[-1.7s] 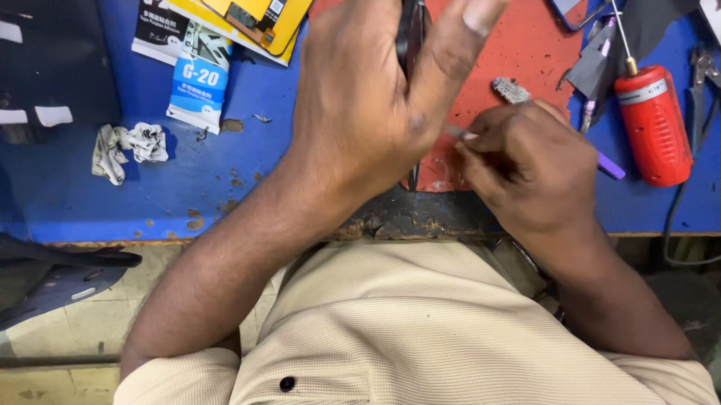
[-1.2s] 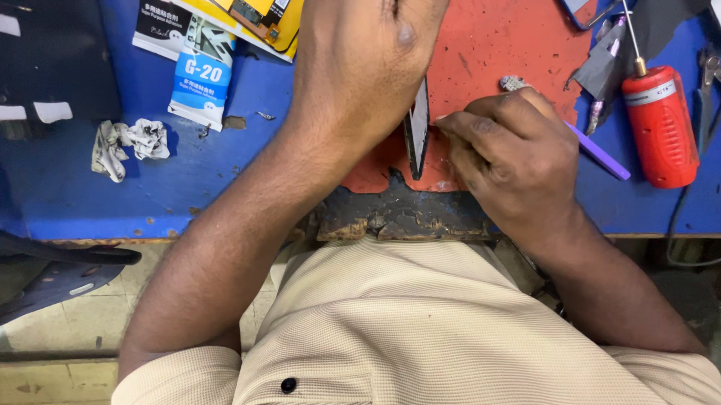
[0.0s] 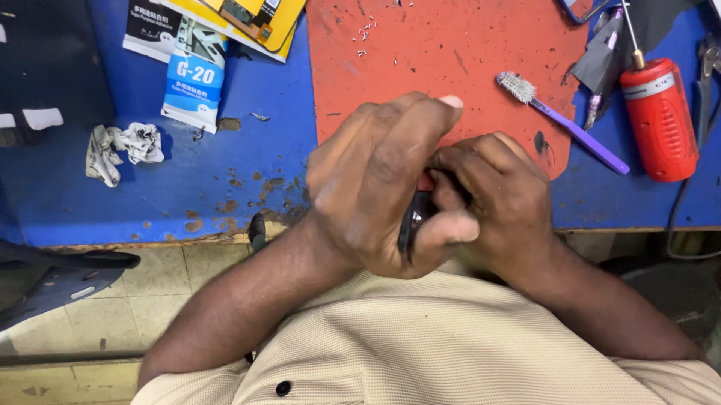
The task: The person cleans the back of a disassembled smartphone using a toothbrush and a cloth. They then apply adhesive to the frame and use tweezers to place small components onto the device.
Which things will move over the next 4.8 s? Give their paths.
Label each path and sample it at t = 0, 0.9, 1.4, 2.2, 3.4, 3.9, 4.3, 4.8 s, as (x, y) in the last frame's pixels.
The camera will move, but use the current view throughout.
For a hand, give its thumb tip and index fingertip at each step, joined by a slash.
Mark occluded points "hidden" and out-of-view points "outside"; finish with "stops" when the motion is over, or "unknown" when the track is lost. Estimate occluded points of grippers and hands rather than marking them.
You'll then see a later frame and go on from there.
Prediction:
black and silver phone frame: (415, 214) (401, 182) (406, 181) (434, 159) (427, 171) (429, 177) (422, 185) (426, 185)
small silver cutter blade: hidden (435, 154) (426, 185) (439, 156) (442, 185) (440, 151) (438, 158) (440, 153)
left hand: (466, 227)/(437, 102) (424, 292)/(401, 114) (428, 284)/(403, 116) (448, 312)/(430, 250) (453, 284)/(421, 263) (453, 269)/(426, 266) (453, 247)/(417, 284) (449, 233)/(428, 276)
right hand: (435, 176)/(438, 155) (436, 162)/(442, 148) (439, 194)/(439, 177) (450, 157)/(455, 146) (443, 185)/(446, 176) (445, 156)/(452, 146) (448, 164)/(452, 157) (451, 158)/(457, 148)

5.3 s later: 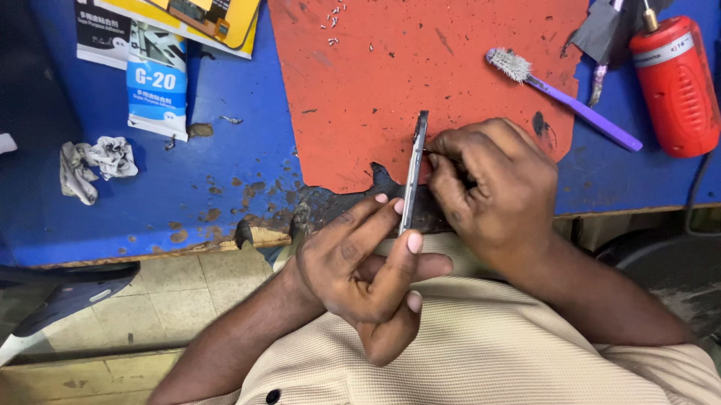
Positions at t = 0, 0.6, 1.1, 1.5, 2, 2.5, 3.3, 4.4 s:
black and silver phone frame: (410, 194) (410, 193) (391, 193) (296, 135) (283, 129) (258, 123) (199, 120) (313, 220)
purple toothbrush: (566, 100) (566, 100) (566, 100) (572, 94) (372, 197) (387, 188) (445, 144) (550, 111)
small silver cutter blade: (429, 152) (426, 165) (447, 169) (473, 201) stops
left hand: (436, 237)/(408, 296) (436, 236)/(409, 293) (448, 280)/(368, 253) (68, 157)/(219, 21) (59, 100)/(227, 19) (26, 59)/(185, 26) outside/(91, 19) (92, 86)/(321, 38)
right hand: (436, 156)/(441, 145) (436, 171)/(439, 160) (455, 188)/(455, 172) (569, 118)/(573, 100) (368, 208)/(370, 195) (378, 205)/(384, 194) (430, 157)/(432, 148) (551, 113)/(572, 111)

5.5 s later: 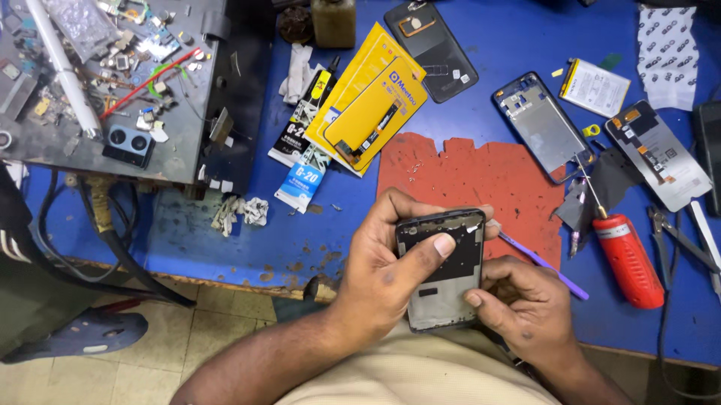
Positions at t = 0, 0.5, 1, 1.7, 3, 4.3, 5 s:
black and silver phone frame: (442, 270) (450, 264) (396, 262) (355, 242) (571, 139) hidden hidden
purple toothbrush: (536, 260) (536, 260) (536, 260) (561, 233) stops
thin metal needle: hidden hidden hidden hidden hidden (417, 225) (392, 227)
left hand: (444, 240)/(432, 226) (451, 268)/(445, 247) (393, 244)/(377, 220) (275, 212)/(336, 187) (386, 224)/(391, 204) (383, 274)/(389, 236) (382, 269)/(386, 232)
right hand: (475, 298)/(473, 284) (469, 294)/(467, 276) (497, 270)/(503, 263) (558, 240)/(566, 230) (557, 145)/(573, 133) (429, 229)/(427, 216) (402, 230)/(398, 216)

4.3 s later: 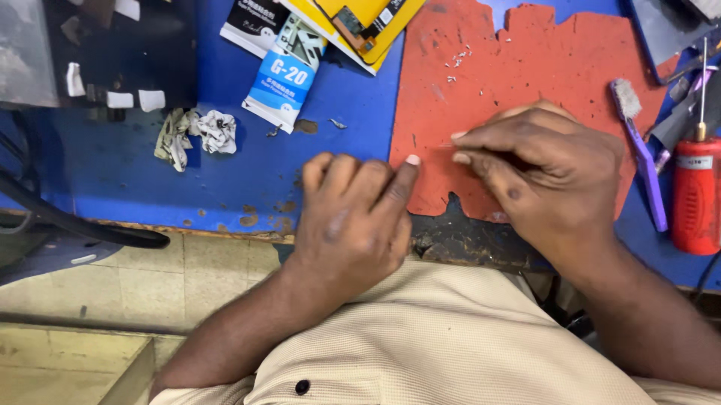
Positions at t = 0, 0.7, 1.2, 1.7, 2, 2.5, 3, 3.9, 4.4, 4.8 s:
thin metal needle: (453, 146) (413, 147) (413, 147) (413, 146) (412, 141) (412, 144) (416, 153) (439, 143) (444, 133) (437, 139)
left hand: (399, 211)/(412, 162) (397, 204)/(406, 154) (399, 203)/(403, 159) (398, 204)/(403, 157) (396, 202)/(402, 158) (396, 202)/(404, 156) (396, 200)/(401, 133) (408, 164)/(407, 129) (401, 162)/(415, 133) (391, 165)/(405, 134)
right hand: (470, 152)/(472, 134) (427, 151)/(425, 133) (424, 151)/(424, 132) (421, 149)/(423, 133) (424, 145)/(426, 131) (425, 149)/(425, 134) (433, 153)/(424, 139) (456, 143)/(456, 130) (467, 133)/(465, 119) (457, 144)/(450, 129)

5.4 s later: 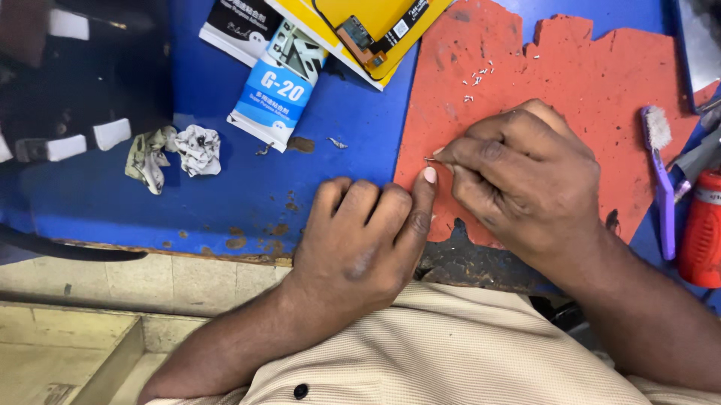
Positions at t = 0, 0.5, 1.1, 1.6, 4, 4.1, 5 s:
purple toothbrush: (662, 182) (662, 182) (662, 182) (662, 182) hidden hidden (517, 170)
small silver cutter blade: hidden hidden hidden (529, 222) (431, 260) stops
thin metal needle: (435, 160) (437, 168) (437, 177) hidden hidden hidden hidden
tiny dark phone component: (427, 163) (429, 166) hidden hidden (330, 93) (319, 66) hidden
left hand: (414, 228)/(426, 179) (417, 232)/(428, 180) (409, 216)/(424, 155) (425, 183)/(430, 168) (151, 144)/(325, 111) (137, 148)/(326, 78) (241, 127)/(449, 88)
right hand: (447, 167)/(451, 153) (447, 167)/(448, 152) (459, 180)/(453, 167) (501, 227)/(496, 201) unknown

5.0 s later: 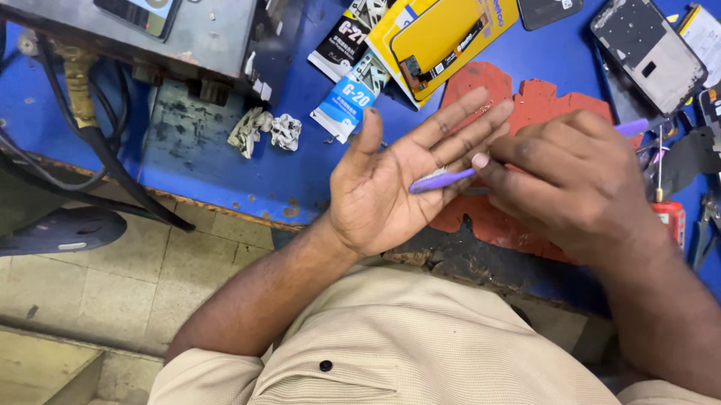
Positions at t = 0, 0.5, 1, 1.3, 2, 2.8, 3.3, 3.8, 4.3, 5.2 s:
purple toothbrush: (524, 159) (525, 150) (529, 142) (536, 140) (536, 144) (523, 153) (517, 157) (508, 159) (506, 158) (498, 194)
left hand: (365, 100)/(483, 101) (366, 110)/(479, 98) (366, 100)/(482, 102) (369, 102)/(483, 104) (375, 106)/(483, 110) (380, 100)/(491, 104) (383, 99)/(493, 103) (380, 111)/(490, 105) (384, 101)/(494, 107) (350, 98)/(476, 79)
right hand: (493, 182)/(497, 166) (491, 169)/(488, 156) (490, 176)/(486, 156) (489, 168)/(482, 149) (485, 171)/(477, 149) (490, 192)/(483, 164) (489, 188)/(482, 165) (481, 190)/(475, 168) (485, 186)/(472, 161) (483, 200)/(489, 193)

